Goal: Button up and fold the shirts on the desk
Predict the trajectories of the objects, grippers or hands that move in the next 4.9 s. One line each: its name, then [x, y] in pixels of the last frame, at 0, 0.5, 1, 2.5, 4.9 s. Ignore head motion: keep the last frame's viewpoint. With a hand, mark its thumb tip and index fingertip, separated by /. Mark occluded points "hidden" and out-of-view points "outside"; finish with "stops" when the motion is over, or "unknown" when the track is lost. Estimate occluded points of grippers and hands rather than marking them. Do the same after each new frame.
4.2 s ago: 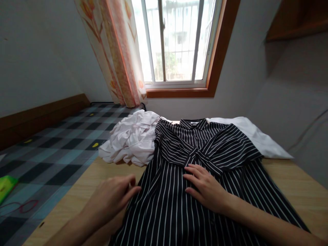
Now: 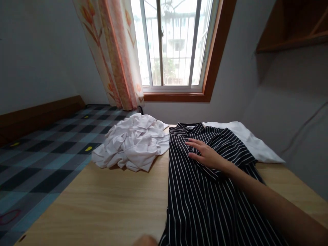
black shirt with white stripes: [208, 183] [208, 183] [198, 166] [200, 167] [192, 168]
right hand: [188, 154]/[185, 143] [175, 137]/[179, 131] [186, 128]/[187, 125] [210, 135]/[209, 131] unknown

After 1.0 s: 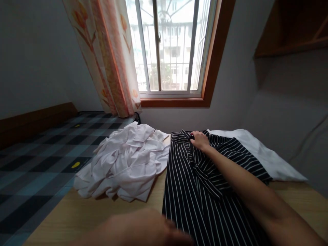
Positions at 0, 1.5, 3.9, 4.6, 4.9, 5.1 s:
black shirt with white stripes: [208, 188] [209, 189] [200, 189] [199, 181] [200, 179] [201, 178]
left hand: [173, 243]/[181, 215] [189, 145]/[184, 138] [204, 152]/[201, 144] [203, 142]/[205, 136] [202, 141]/[204, 140] [199, 137]/[200, 140]
right hand: [190, 139]/[190, 135] [218, 148]/[217, 142] unknown

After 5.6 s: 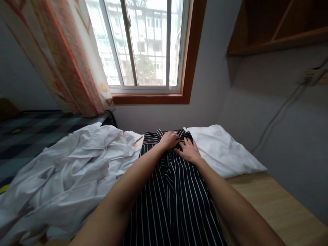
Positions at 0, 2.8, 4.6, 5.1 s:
left hand: [180, 138]/[180, 139] [148, 159]/[142, 158] [148, 138]/[148, 134] [164, 152]/[161, 144]
right hand: [174, 149]/[178, 141] [191, 150]/[191, 153] [186, 133]/[185, 130] [165, 151]/[167, 144]

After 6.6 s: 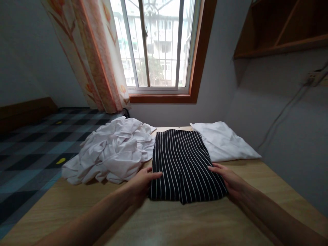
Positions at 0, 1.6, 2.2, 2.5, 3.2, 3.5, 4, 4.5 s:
black shirt with white stripes: [183, 165] [224, 132] [226, 143] stops
left hand: [165, 174]/[163, 167] [209, 135]/[204, 126] [209, 147]/[200, 137] [221, 146]/[216, 137] [223, 149]/[213, 139] [222, 149]/[213, 139] [219, 152]/[209, 141] [143, 136]/[139, 125]
right hand: [207, 169]/[207, 164] [241, 132]/[240, 129] [248, 140]/[246, 134] [212, 130]/[210, 126] [220, 126]/[223, 125] [237, 131]/[239, 128] [237, 156]/[239, 147] [238, 159]/[238, 151]

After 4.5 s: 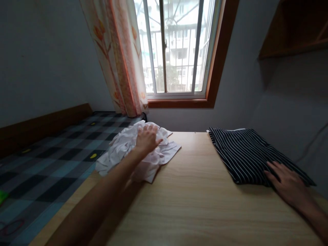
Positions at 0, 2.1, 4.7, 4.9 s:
white button-up shirt: [138, 152] [230, 173] [170, 166] [176, 177]
left hand: [161, 139]/[158, 128] [151, 121]/[148, 127] [143, 223]/[142, 219] outside

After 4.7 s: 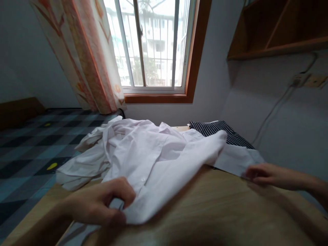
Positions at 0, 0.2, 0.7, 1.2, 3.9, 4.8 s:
white button-up shirt: [154, 164] [161, 175] [159, 172] [170, 179] [176, 174] [174, 180]
left hand: [127, 234]/[126, 230] outside [167, 211]/[175, 179] [167, 238]/[183, 223] [169, 233]/[172, 231] unknown
right hand: [249, 174]/[246, 177] [241, 159]/[238, 152] [218, 145]/[218, 142] [251, 172]/[242, 170] [232, 225]/[212, 206] unknown

